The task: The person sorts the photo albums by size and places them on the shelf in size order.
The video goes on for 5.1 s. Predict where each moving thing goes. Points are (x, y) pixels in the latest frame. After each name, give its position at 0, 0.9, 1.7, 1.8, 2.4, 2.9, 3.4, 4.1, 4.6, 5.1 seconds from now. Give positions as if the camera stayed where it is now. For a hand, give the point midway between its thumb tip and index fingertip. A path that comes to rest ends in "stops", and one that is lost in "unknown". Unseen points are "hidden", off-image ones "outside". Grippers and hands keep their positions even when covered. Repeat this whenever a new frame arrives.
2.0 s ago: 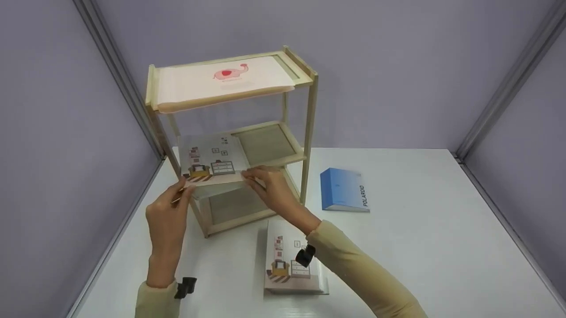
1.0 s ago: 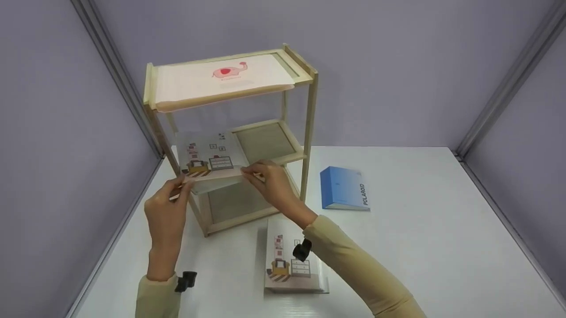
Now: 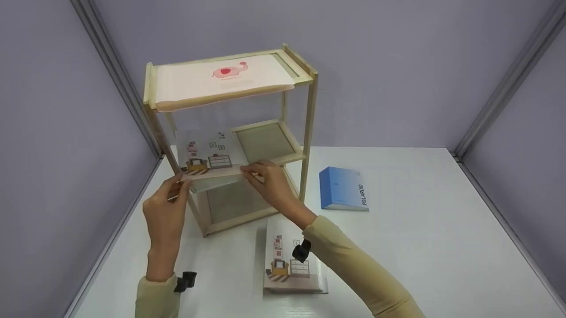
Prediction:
left hand: (190, 178) (188, 184) (201, 193) (203, 194) (216, 202) (226, 207) (232, 210) (240, 215) (248, 220) (255, 224)
right hand: (243, 171) (252, 175) (258, 179) (259, 180) (263, 186) (270, 190) (273, 193) (282, 197) (284, 203) (287, 208)

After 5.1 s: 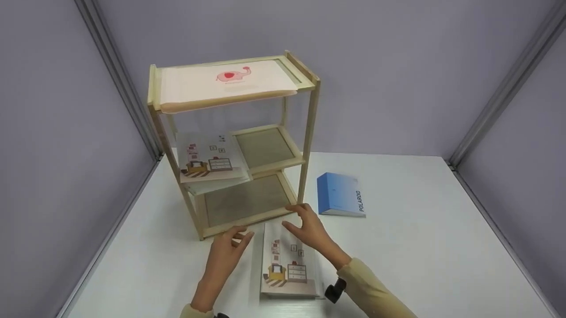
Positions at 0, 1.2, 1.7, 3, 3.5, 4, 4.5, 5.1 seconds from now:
left hand: (253, 228) (264, 241) (269, 248) (276, 251) (275, 245) (271, 243) stops
right hand: (285, 213) (294, 226) (296, 230) (303, 226) (303, 226) (303, 230) (307, 233) (308, 230)

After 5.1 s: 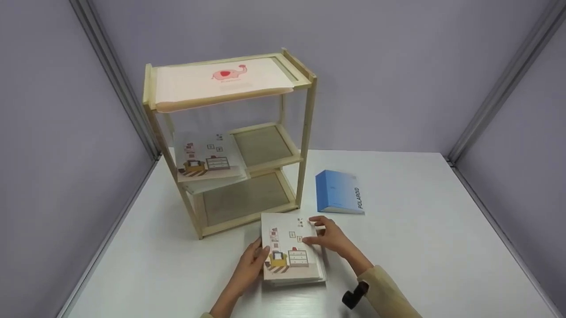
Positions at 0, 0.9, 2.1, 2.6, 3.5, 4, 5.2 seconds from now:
white photo album with living room drawing: (290, 247) (290, 237) (291, 227) (291, 225) (290, 217) (288, 213) (282, 200)
left hand: (267, 238) (266, 231) (273, 236) (274, 237) (272, 233) (272, 230) (266, 219)
right hand: (307, 227) (309, 221) (311, 231) (312, 233) (312, 226) (312, 223) (307, 211)

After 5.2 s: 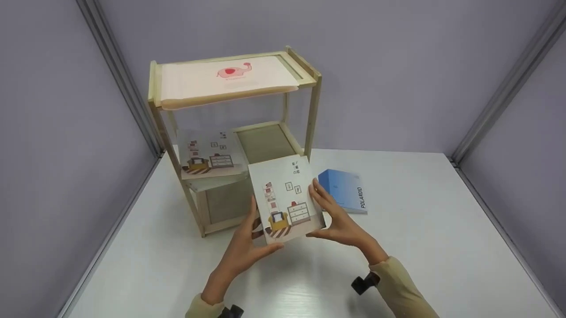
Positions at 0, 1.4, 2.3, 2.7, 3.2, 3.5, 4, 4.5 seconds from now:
white photo album with living room drawing: (286, 199) (283, 189) (282, 182) (281, 179) (279, 173) (278, 171) (277, 167) (275, 164)
left hand: (269, 217) (268, 208) (269, 200) (267, 195) (268, 195) (266, 195) (266, 191) (264, 189)
right hand: (310, 210) (313, 202) (312, 197) (310, 192) (309, 187) (309, 184) (310, 179) (310, 176)

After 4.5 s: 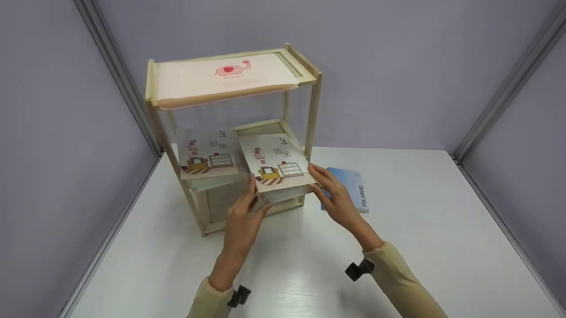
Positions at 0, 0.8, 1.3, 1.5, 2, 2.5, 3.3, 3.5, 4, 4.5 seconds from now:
white photo album with living room drawing: (275, 163) (272, 159) (272, 157) (271, 156) (270, 154) (269, 151) (268, 149) (268, 147) stops
left hand: (264, 189) (262, 187) (260, 184) (260, 183) (258, 179) (257, 177) (255, 175) (255, 173) (255, 171) (254, 168)
right hand: (310, 175) (308, 176) (306, 174) (305, 172) (304, 168) (303, 166) stops

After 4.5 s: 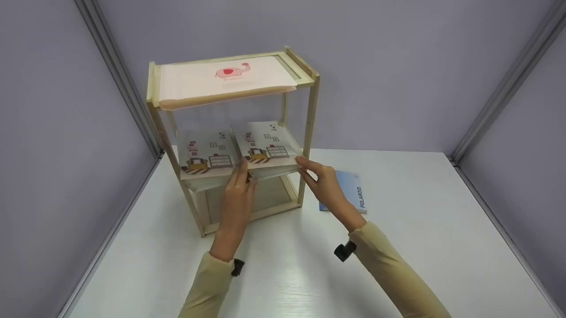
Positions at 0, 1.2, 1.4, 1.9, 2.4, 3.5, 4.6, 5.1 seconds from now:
left hand: (252, 169) (252, 164) (251, 164) (251, 163) (250, 163) (266, 175) (286, 194) (294, 201)
right hand: (299, 164) (298, 161) (298, 161) (297, 164) (300, 169) (318, 177) (330, 189) (335, 194)

